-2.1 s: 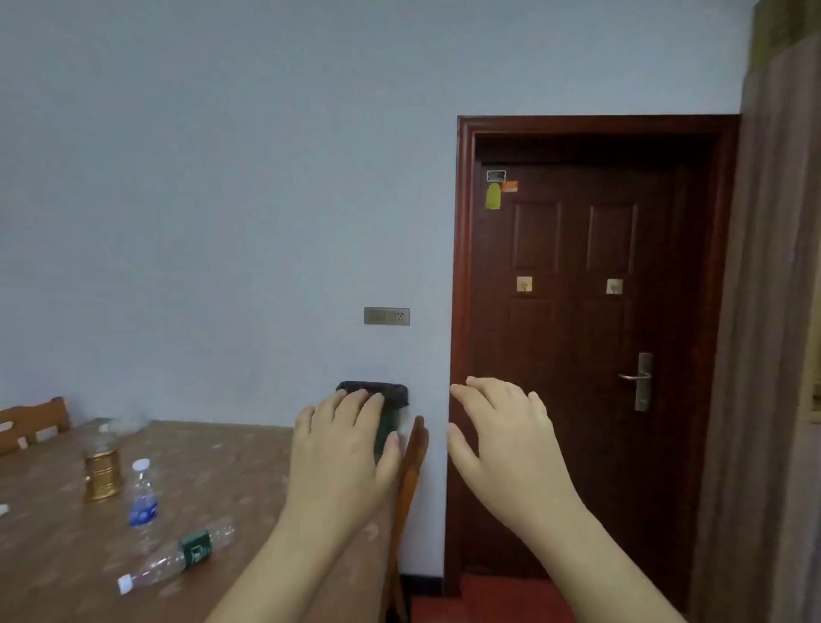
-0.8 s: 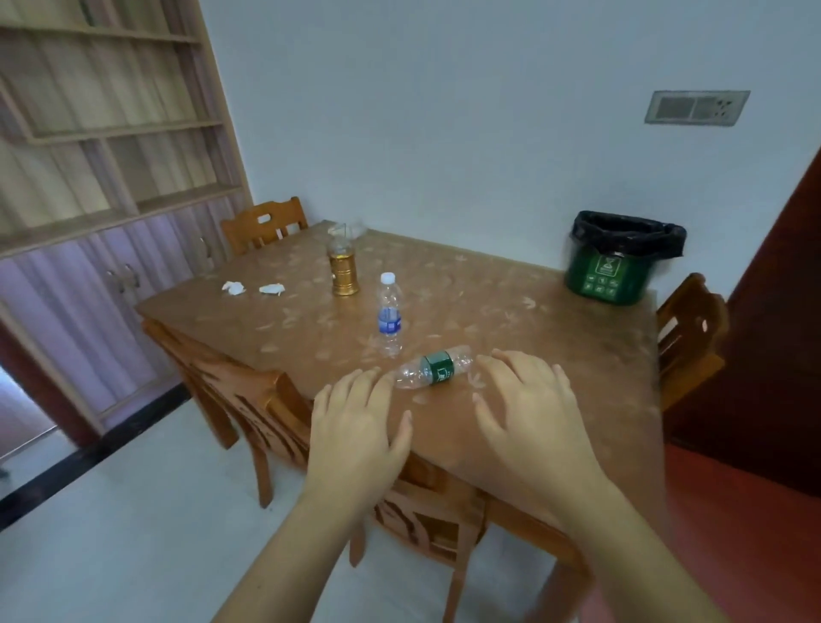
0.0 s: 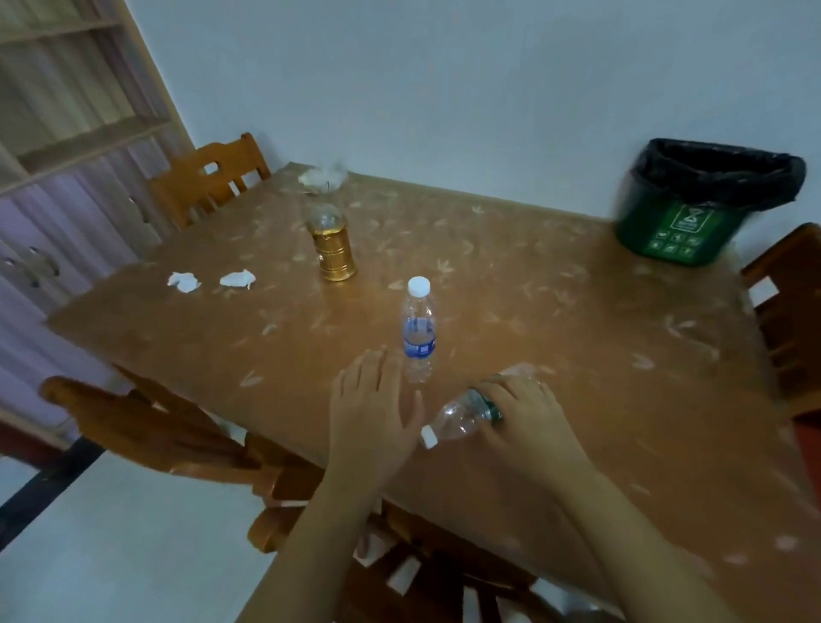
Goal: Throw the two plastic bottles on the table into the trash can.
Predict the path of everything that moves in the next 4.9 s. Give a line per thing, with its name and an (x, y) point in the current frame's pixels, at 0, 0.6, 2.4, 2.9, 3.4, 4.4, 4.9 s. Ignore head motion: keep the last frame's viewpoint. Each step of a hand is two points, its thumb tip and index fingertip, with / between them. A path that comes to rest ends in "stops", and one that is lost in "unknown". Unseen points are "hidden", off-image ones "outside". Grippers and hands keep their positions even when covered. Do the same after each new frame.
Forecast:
clear plastic bottle with blue label: (418, 334) (419, 325) hidden (713, 507) outside outside outside
clear plastic bottle with green label: (472, 410) (476, 399) (553, 448) outside outside outside outside
left hand: (414, 394)/(394, 364) (420, 303)/(391, 279) unknown
right hand: (483, 423)/(480, 397) (462, 405)/(466, 379) (522, 460)/(552, 403) outside outside outside outside

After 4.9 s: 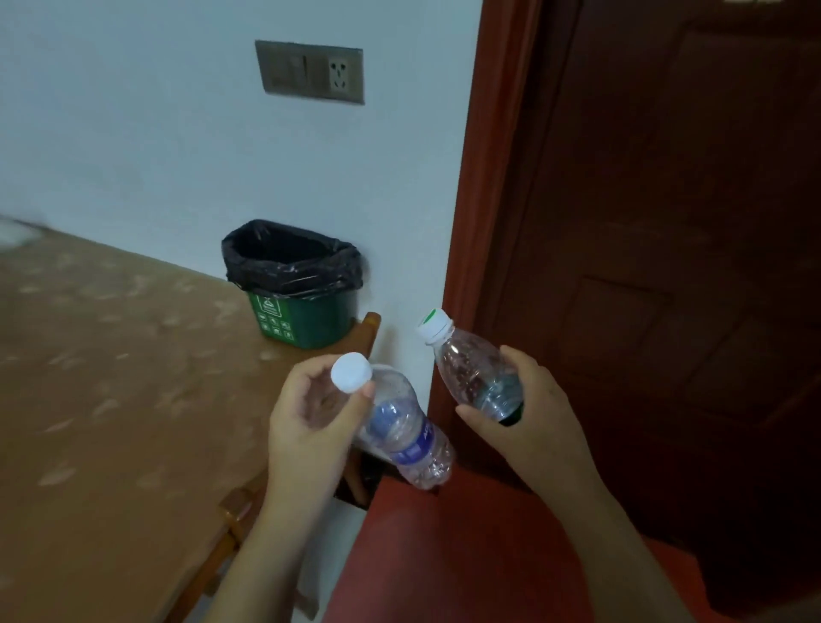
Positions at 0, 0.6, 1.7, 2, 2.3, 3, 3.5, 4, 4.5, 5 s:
clear plastic bottle with blue label: (396, 425) (248, 271) (198, 277) (204, 270) (200, 245) (244, 201) (282, 239) (284, 258) (269, 253) (269, 253)
clear plastic bottle with green label: (485, 379) (321, 241) (254, 230) (263, 251) hidden hidden hidden hidden hidden hidden
left hand: (387, 384)/(356, 362) (236, 242)/(209, 227) (185, 255)/(166, 241) (191, 249)/(173, 233) (190, 224)/(170, 207) (216, 181)/(199, 168) (258, 208)/(247, 205) (264, 229)/(246, 224) (263, 259)/(242, 246) (204, 330)/(175, 324)
right hand: (457, 407)/(500, 342) (307, 259)/(333, 216) (246, 244)/(261, 214) (264, 254)/(278, 226) (282, 252)/(295, 224) (319, 260)/(328, 242) (320, 261)/(329, 241) (320, 253)/(329, 241) (295, 253)/(298, 234) (216, 301)/(208, 285)

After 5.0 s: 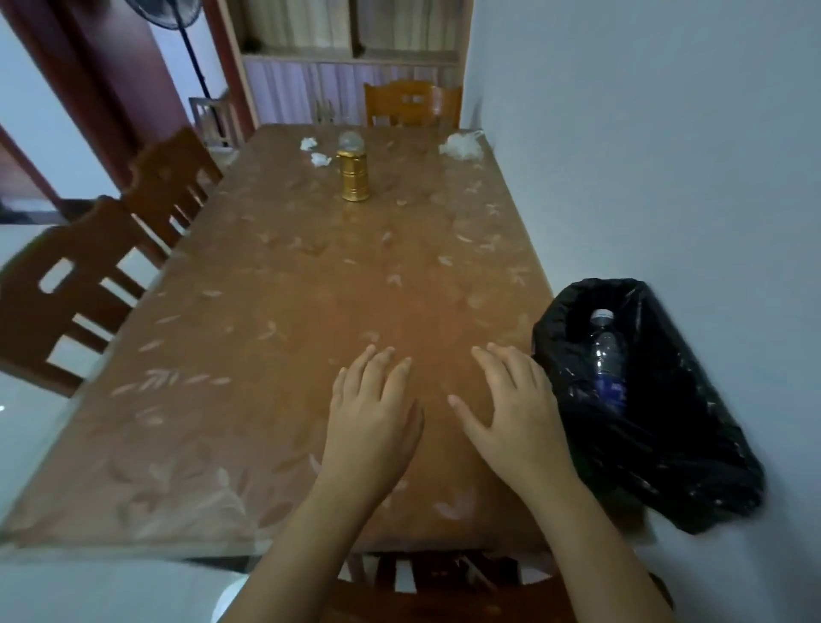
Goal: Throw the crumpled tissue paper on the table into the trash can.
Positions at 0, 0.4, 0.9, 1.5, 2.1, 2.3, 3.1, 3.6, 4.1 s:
left hand: (413, 405)/(403, 368) (113, 528)/(122, 486) outside outside outside outside outside (89, 96)/(99, 93) (146, 70)/(161, 72)
right hand: (452, 391)/(475, 352) (152, 501)/(197, 435) outside outside outside outside outside/(24, 111) (84, 84)/(112, 90) (147, 65)/(167, 65)

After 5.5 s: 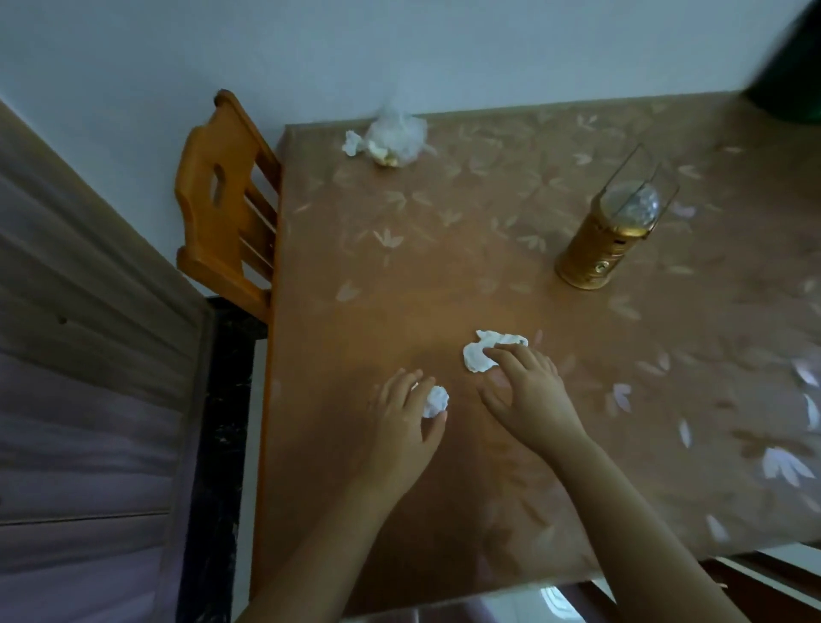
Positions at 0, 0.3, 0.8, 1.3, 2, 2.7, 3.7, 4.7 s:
small crumpled white tissue: (432, 401) (432, 401) (433, 399) (425, 404) (446, 449) outside hidden outside
elongated crumpled white tissue: (490, 349) (490, 349) (480, 360) (477, 389) (529, 434) outside hidden outside
left hand: (439, 408)/(431, 385) (444, 406)/(434, 387) (433, 408)/(434, 392) (433, 409)/(434, 389) (462, 449)/(465, 428) outside unknown
right hand: (482, 386)/(486, 355) (474, 375)/(479, 347) (472, 375)/(472, 361) (471, 396)/(473, 389) (515, 432)/(520, 426) outside unknown

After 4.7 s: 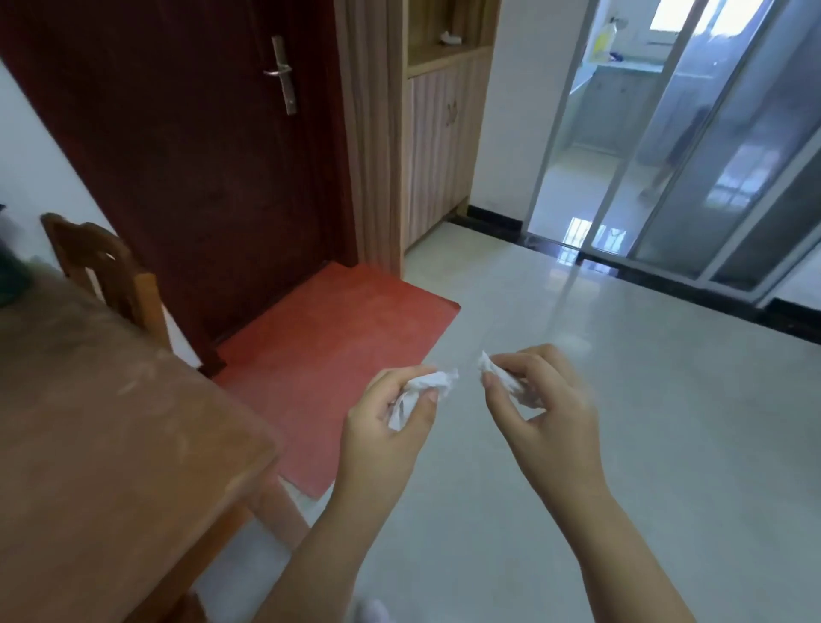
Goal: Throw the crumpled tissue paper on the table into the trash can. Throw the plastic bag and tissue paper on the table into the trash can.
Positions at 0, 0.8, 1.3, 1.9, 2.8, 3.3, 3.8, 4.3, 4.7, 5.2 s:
small crumpled white tissue: (418, 394) (249, 194) (222, 148) (68, 156) outside hidden hidden hidden hidden hidden
elongated crumpled white tissue: (508, 380) (297, 190) (255, 137) (100, 139) outside outside outside hidden hidden hidden
left hand: (439, 387)/(447, 376) (257, 187)/(256, 184) (226, 141)/(223, 138) (72, 150)/(68, 148) outside outside outside outside (160, 245)/(150, 263) (267, 312)/(271, 335)
right hand: (490, 370)/(487, 373) (283, 182)/(283, 183) (245, 129)/(243, 130) (88, 130)/(88, 138) outside outside outside outside (133, 229)/(111, 248) (241, 304)/(231, 331)

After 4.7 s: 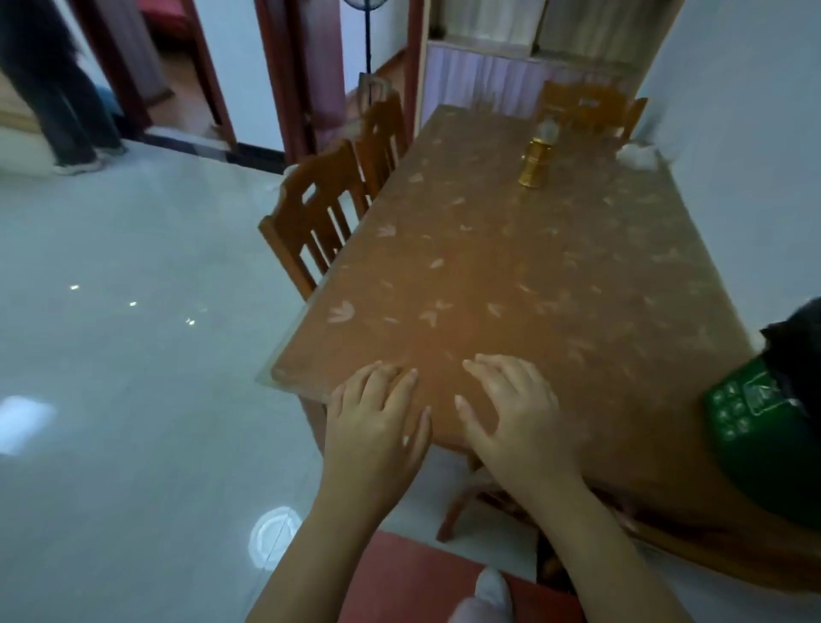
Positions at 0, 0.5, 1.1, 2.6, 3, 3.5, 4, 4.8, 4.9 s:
left hand: (420, 406)/(411, 379) (211, 359)/(206, 345) (114, 222)/(114, 218) (244, 58)/(251, 61) (277, 32)/(282, 29) (336, 27)/(343, 31) (397, 27)/(403, 32) (470, 23)/(478, 26) (483, 25)/(490, 27)
right hand: (462, 394)/(463, 363) (235, 340)/(245, 323) (132, 203)/(150, 200) (256, 57)/(272, 59) (282, 22)/(297, 29) (348, 32)/(357, 30) (404, 23)/(413, 29) (473, 23)/(483, 27) (485, 25)/(495, 29)

